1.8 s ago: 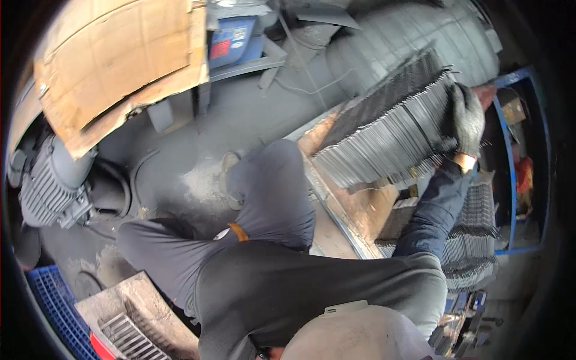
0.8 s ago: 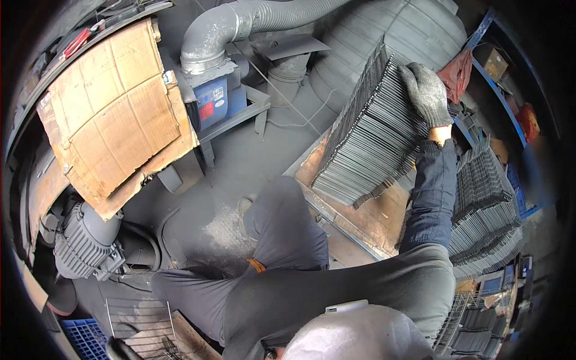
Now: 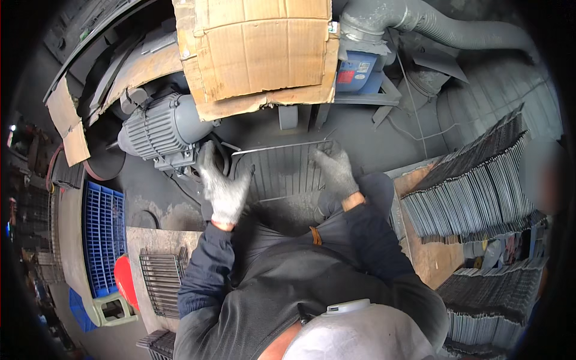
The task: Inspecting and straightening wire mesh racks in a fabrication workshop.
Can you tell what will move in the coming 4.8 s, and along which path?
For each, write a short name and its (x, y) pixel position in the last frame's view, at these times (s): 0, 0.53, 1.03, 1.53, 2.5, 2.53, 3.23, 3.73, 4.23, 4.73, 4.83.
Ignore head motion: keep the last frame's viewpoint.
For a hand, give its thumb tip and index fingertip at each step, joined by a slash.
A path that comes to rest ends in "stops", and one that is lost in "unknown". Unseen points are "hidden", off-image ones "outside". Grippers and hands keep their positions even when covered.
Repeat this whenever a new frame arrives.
metal wire rack: (281, 171) (314, 156) (309, 155) (306, 156) (272, 170) (277, 169) (296, 160) (263, 166) (273, 163) (243, 191) (252, 189)
left hand: (247, 165)/(226, 145) (290, 149)/(285, 151) (285, 149)/(281, 149) (285, 148)/(279, 151) (251, 164)/(252, 164) (253, 165)/(254, 164) (272, 156)/(275, 154) (234, 161)/(237, 160) (246, 161)/(249, 160) (217, 205)/(215, 197) (223, 203)/(220, 194)
right hand: (313, 152)/(312, 151) (337, 146)/(337, 147) (330, 143)/(330, 143) (329, 144)/(331, 143) (301, 160)/(301, 160) (302, 161)/(302, 161) (329, 147)/(327, 140) (287, 154)/(287, 153) (302, 158)/(300, 155) (276, 181)/(275, 175) (285, 182)/(285, 176)

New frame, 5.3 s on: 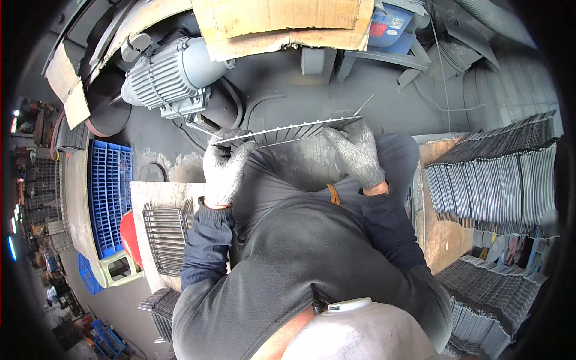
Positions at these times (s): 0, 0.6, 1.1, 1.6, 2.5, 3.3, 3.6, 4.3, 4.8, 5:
metal wire rack: (288, 133) (304, 127) (329, 94) (318, 113) (307, 104) (339, 104) (295, 107) (318, 105) (303, 111) (343, 108)
left hand: (251, 147)/(242, 136) (270, 140)/(266, 138) (302, 121)/(264, 106) (288, 118)/(286, 118) (284, 98)/(279, 102) (312, 99)/(307, 102) (272, 103)/(270, 107) (295, 99)/(290, 105) (273, 103)/(277, 111) (319, 96)/(318, 104)
right hand: (325, 131)/(329, 122) (337, 117)/(362, 115) (343, 124)/(339, 114) (331, 144)/(343, 127) (332, 92)/(335, 93) (363, 94)/(365, 92) (327, 91)/(329, 86) (343, 92)/(344, 88) (332, 100)/(333, 100) (371, 104)/(372, 99)

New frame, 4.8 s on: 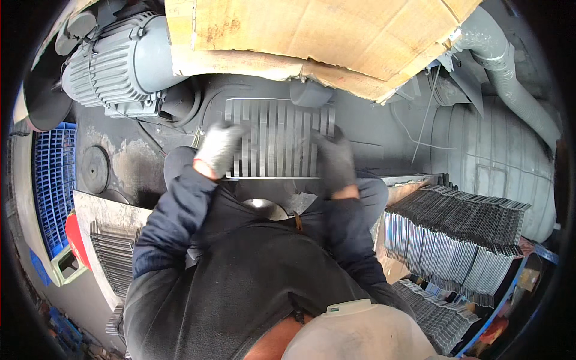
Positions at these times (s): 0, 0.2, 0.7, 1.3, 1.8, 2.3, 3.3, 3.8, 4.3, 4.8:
metal wire rack: (280, 139) (327, 147) (314, 144) (317, 169) (297, 121) (259, 128) (243, 181) hidden (522, 254) (513, 249)
left hand: (247, 124)/(249, 131) (305, 129)/(299, 134) (288, 126)/(291, 124) (282, 168)/(274, 163) (272, 117)/(259, 116) (229, 121)/(220, 124) (154, 201)/(153, 179) (89, 203)/(83, 202) (87, 204)/(85, 202) (75, 259)/(71, 254)
right hand: (317, 133)/(317, 130) (359, 149)/(360, 141) (355, 145)/(355, 135) (352, 176)/(354, 168) (329, 124)/(331, 125) (294, 123)/(295, 122) (301, 164)/(294, 157) unknown

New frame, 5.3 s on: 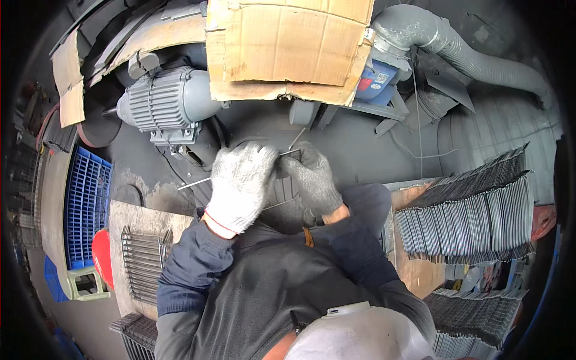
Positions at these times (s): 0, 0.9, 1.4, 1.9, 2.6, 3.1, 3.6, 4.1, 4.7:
metal wire rack: (261, 180) (291, 151) (286, 153) (281, 152) (297, 158) (294, 158) (291, 157) (248, 164) (282, 160)
left hand: (267, 172)/(273, 153) (272, 146)/(266, 144) (264, 146)/(261, 146) (260, 144)/(255, 146) (278, 142)/(271, 145) (273, 145)/(272, 146) (267, 144)/(267, 145) (218, 161)/(217, 158) (248, 169)/(245, 164)
right hand: (282, 165)/(284, 145) (317, 143)/(318, 144) (312, 143)/(312, 142) (306, 143)/(307, 144) (326, 147)/(324, 151) (326, 153)/(323, 149) (321, 156)/(317, 150) (276, 154)/(273, 152) (318, 158)/(319, 149)

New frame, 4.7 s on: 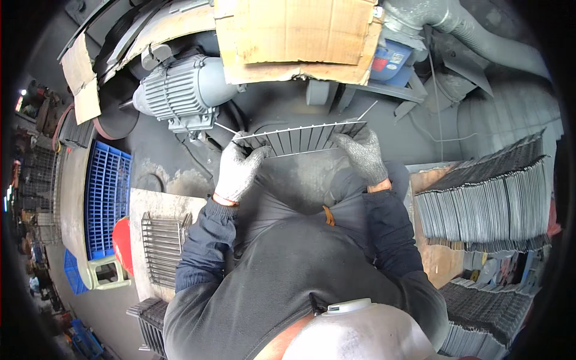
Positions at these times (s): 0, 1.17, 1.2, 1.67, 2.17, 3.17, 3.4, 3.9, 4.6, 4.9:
metal wire rack: (300, 140) hidden hidden (556, 171) (549, 164) hidden hidden hidden hidden hidden
metal wire rack: hidden hidden hidden hidden (162, 248) (313, 133) (336, 132) (336, 132) (312, 140) (341, 140)
left hand: (266, 150)/(263, 145) (185, 186)/(195, 171) (190, 181)/(200, 168) (188, 173)/(189, 166) (125, 232)/(120, 229) (296, 131)/(292, 130) (314, 129)/(310, 128) (313, 130)/(309, 129) (288, 133)/(288, 139) (319, 127)/(315, 134)

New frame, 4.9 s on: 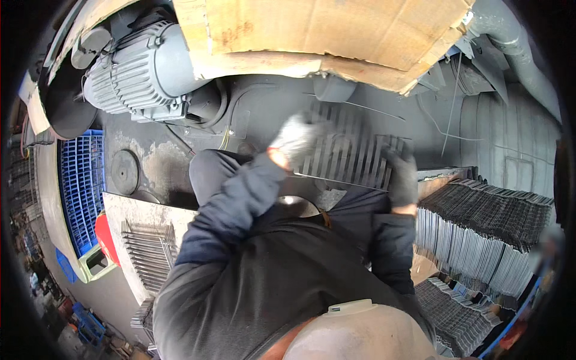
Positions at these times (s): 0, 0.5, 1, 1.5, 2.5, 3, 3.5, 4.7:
metal wire rack: (353, 146) (238, 169) (333, 141) (347, 138) (346, 132) (346, 144) (359, 148) (324, 140)
left hand: (328, 125)/(320, 131) (197, 152)/(193, 154) (286, 168)/(269, 137) (323, 128)/(315, 126) (315, 121)/(309, 119) (316, 125)/(311, 129) (329, 128)/(330, 129) (283, 145)/(272, 138)
right hand: (389, 149)/(387, 137) (294, 143)/(321, 119) (357, 179)/(362, 155) (375, 133)/(375, 126) (371, 127)/(372, 124) (380, 138)/(375, 129) (393, 151)/(391, 139) (367, 141)/(367, 134)

